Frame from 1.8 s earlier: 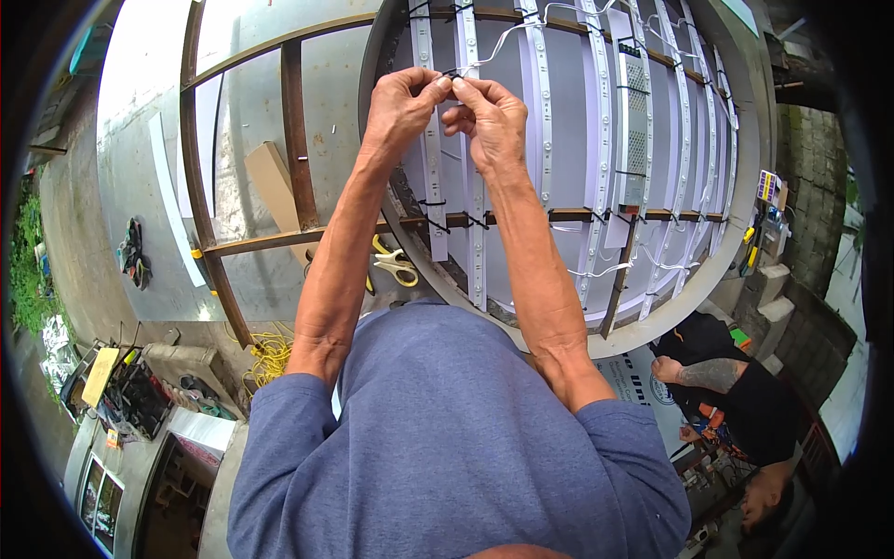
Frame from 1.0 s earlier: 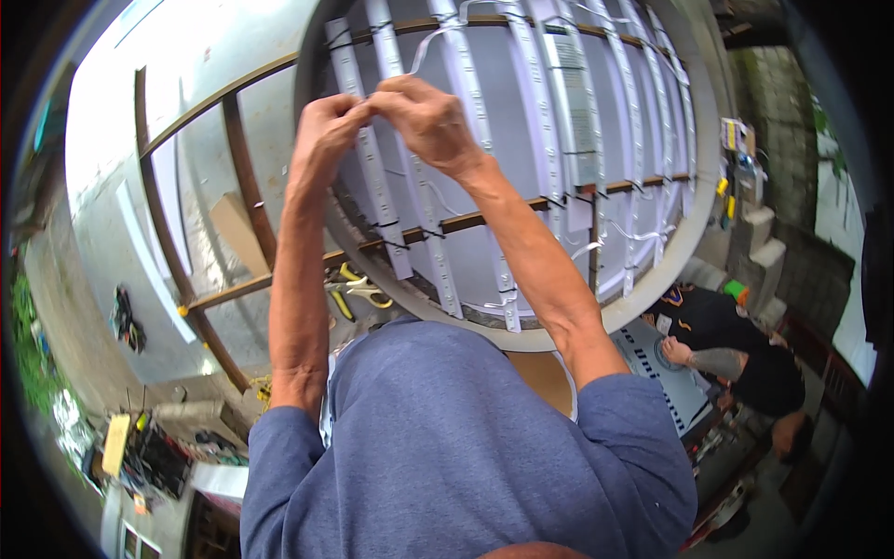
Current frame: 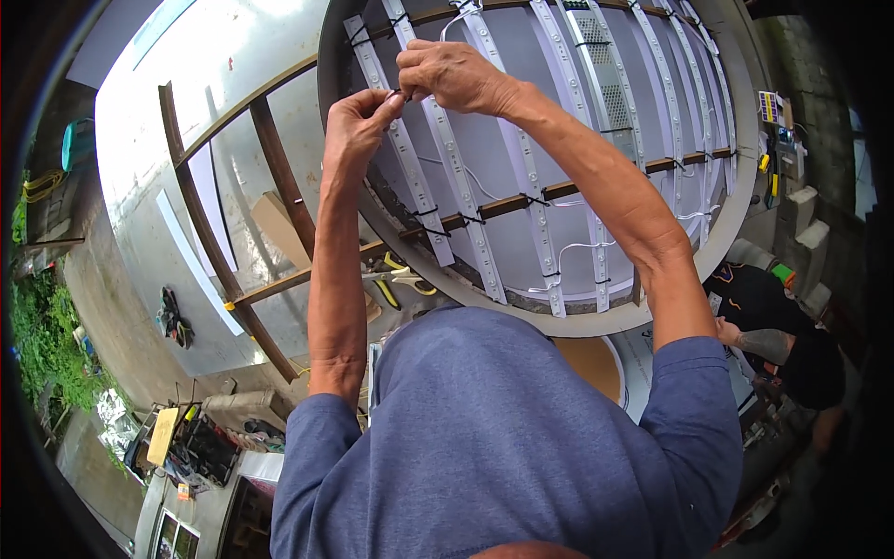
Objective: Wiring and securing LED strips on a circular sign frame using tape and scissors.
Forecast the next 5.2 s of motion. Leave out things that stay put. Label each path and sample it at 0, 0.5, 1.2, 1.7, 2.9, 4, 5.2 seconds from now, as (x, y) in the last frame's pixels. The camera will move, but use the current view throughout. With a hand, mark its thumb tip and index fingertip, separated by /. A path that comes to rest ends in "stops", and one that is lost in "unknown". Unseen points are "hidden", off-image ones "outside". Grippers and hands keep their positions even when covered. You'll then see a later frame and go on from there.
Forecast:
left hand: (403, 99)/(401, 102) (408, 98)/(404, 109) (398, 95)/(399, 110) (383, 94)/(381, 93) (370, 70)/(374, 53) (668, 287)/(660, 277) (623, 290)/(632, 279)
right hand: (417, 88)/(414, 90) (413, 87)/(411, 89) (402, 95)/(414, 94) (390, 96)/(367, 100) (619, 355)/(628, 347) (516, 349)/(511, 350) (522, 348)/(524, 343)

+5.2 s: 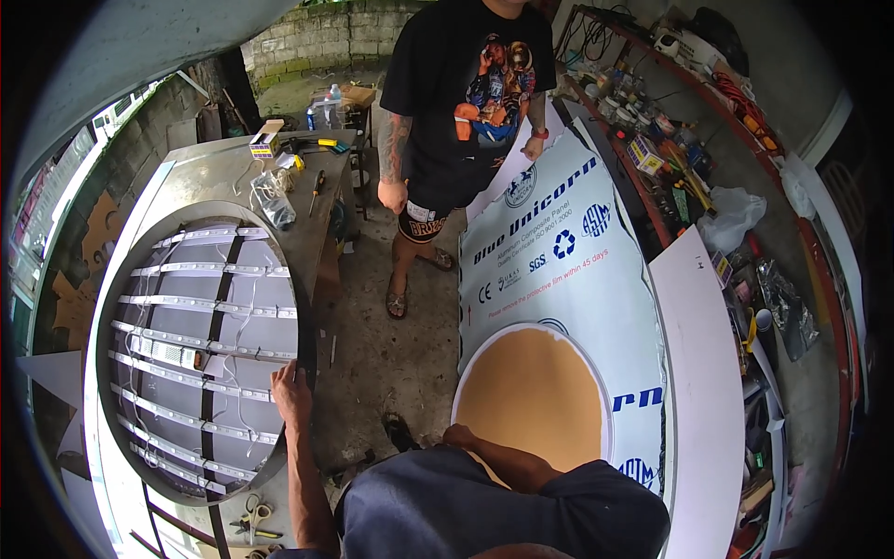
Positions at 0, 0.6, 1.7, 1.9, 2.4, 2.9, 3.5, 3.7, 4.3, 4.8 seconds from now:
left hand: (300, 372)/(294, 361) (298, 371)/(292, 360) (301, 369)/(282, 354) (311, 335)/(297, 317) (334, 289)/(323, 303) (402, 226)/(394, 215) (500, 73)/(525, 72) (503, 52)/(541, 49) (458, 178)/(449, 168) (388, 291)/(383, 283)
right hand: (447, 446)/(447, 441) (448, 445)/(449, 440) (439, 366)/(438, 367) (415, 256)/(420, 241) (546, 133)/(554, 118) (545, 119)/(547, 108) (516, 103)/(516, 93) (516, 108)/(519, 98) (455, 299)/(453, 297) (483, 253)/(484, 247)

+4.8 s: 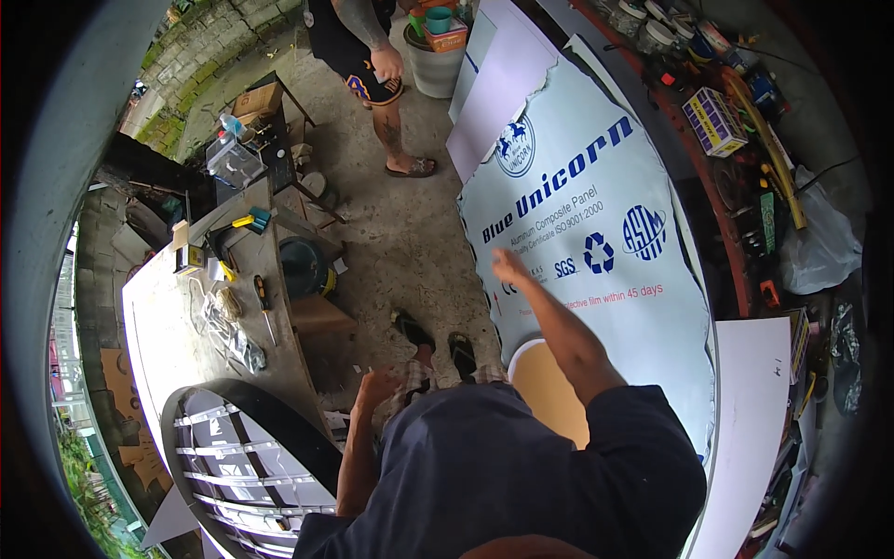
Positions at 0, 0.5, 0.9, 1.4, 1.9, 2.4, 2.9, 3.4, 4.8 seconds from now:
left hand: (400, 380)/(391, 364) (364, 331)/(359, 321) (364, 352)/(361, 352) (354, 369)/(353, 369) (340, 382)/(347, 384) (343, 370)/(346, 369) (363, 338)/(365, 337) (383, 339)/(385, 339) (386, 316)/(388, 317)
right hand: (492, 264)/(490, 252) (398, 112)/(399, 94) (417, 252)/(417, 251) (468, 257)/(470, 261) (420, 278)/(420, 277) (456, 297)/(455, 298) (462, 270)/(460, 272) (457, 256)/(456, 259) (459, 259)/(458, 263)

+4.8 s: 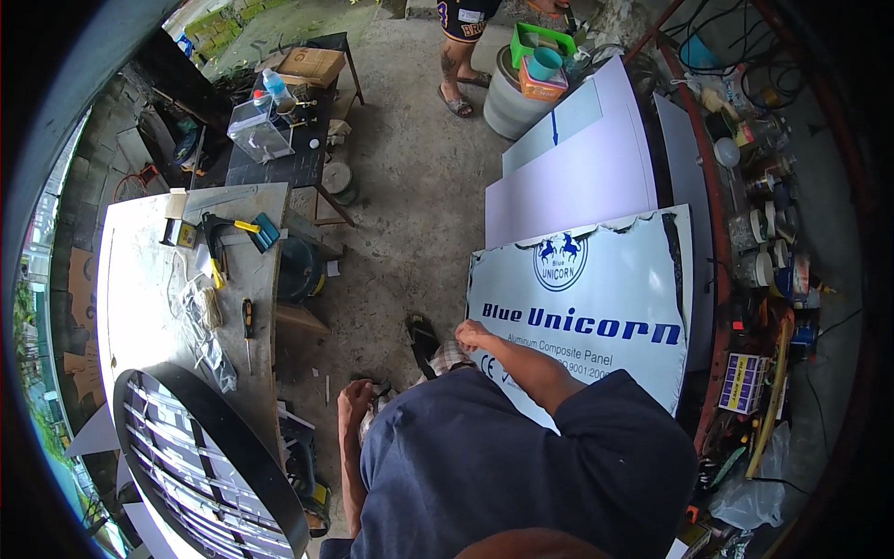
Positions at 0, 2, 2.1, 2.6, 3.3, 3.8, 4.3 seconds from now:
left hand: (369, 385)/(370, 382) (343, 252)/(348, 260) (348, 227)/(352, 234) (382, 157)/(386, 163) (436, 39)/(434, 41) outside outside
right hand: (457, 336)/(454, 337) (461, 126)/(458, 127) (495, 57)/(494, 63) outside/(502, 2) outside outside outside

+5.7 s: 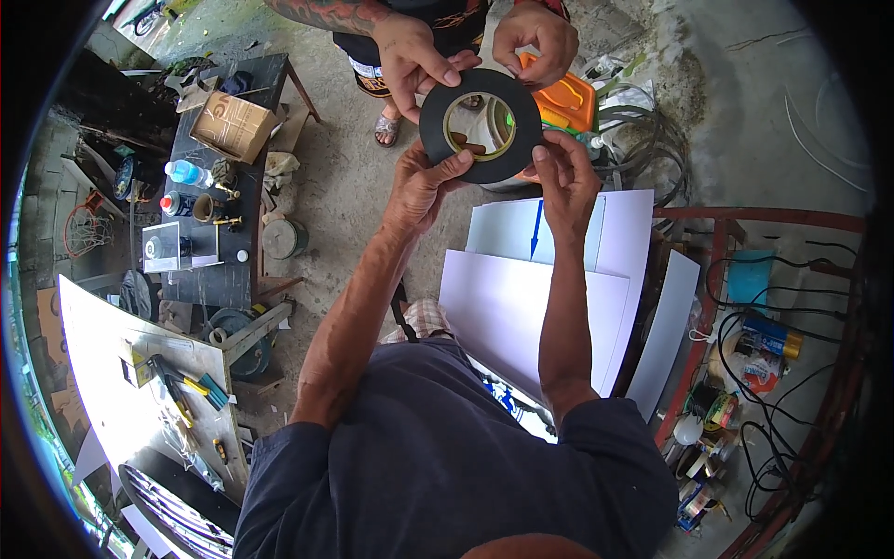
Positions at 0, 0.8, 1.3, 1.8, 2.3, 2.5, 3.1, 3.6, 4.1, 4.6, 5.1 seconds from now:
black tape roll with yellow core: (481, 126) (471, 117) outside stops
left hand: (468, 151)/(466, 137) (466, 137)/(468, 126) (433, 250)/(440, 251) (316, 439)/(322, 439) (349, 464)/(352, 459) (335, 481)/(337, 476) outside outside outside (260, 555)/(259, 552) (252, 547)/(256, 535)
right hand: (538, 150)/(542, 135) (525, 157)/(525, 144) (431, 277)/(432, 279) (344, 342)/(345, 337) (249, 457)/(249, 454) (250, 475)/(251, 473) (261, 499)/(260, 490) (302, 491)/(305, 482) (299, 533)/(301, 526) (271, 543)/(251, 544) (313, 533)/(310, 524)

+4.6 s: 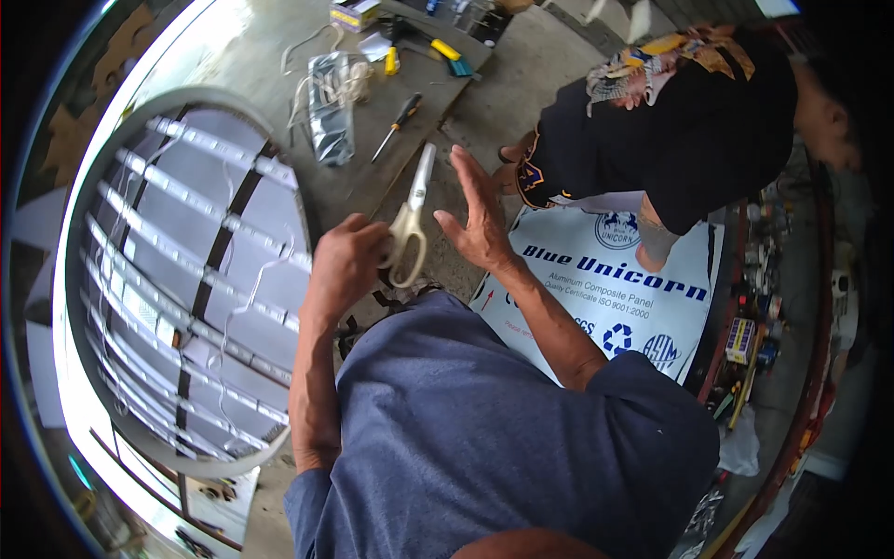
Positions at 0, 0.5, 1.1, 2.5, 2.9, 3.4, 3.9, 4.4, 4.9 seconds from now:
cream-handled scissors: (411, 221) (599, 168) (582, 149) hidden hidden hidden hidden hidden hidden
white electrical wire: (235, 314) (235, 314) (235, 314) (226, 332) (233, 322) (231, 317) (232, 316) (238, 319) (241, 319)
left hand: (377, 249)/(385, 239) (459, 157)/(460, 160) (304, 290)/(311, 279) (230, 459)/(213, 450) (238, 446)/(223, 439) (235, 443)/(229, 438) stops
right hand: (441, 214)/(450, 161) (551, 189)/(543, 184) (573, 150)/(556, 144) (275, 259)/(263, 256) (293, 248)/(279, 246) (292, 240)/(279, 237) (294, 241)/(284, 234) (289, 251)/(283, 246) (293, 247)/(287, 246)

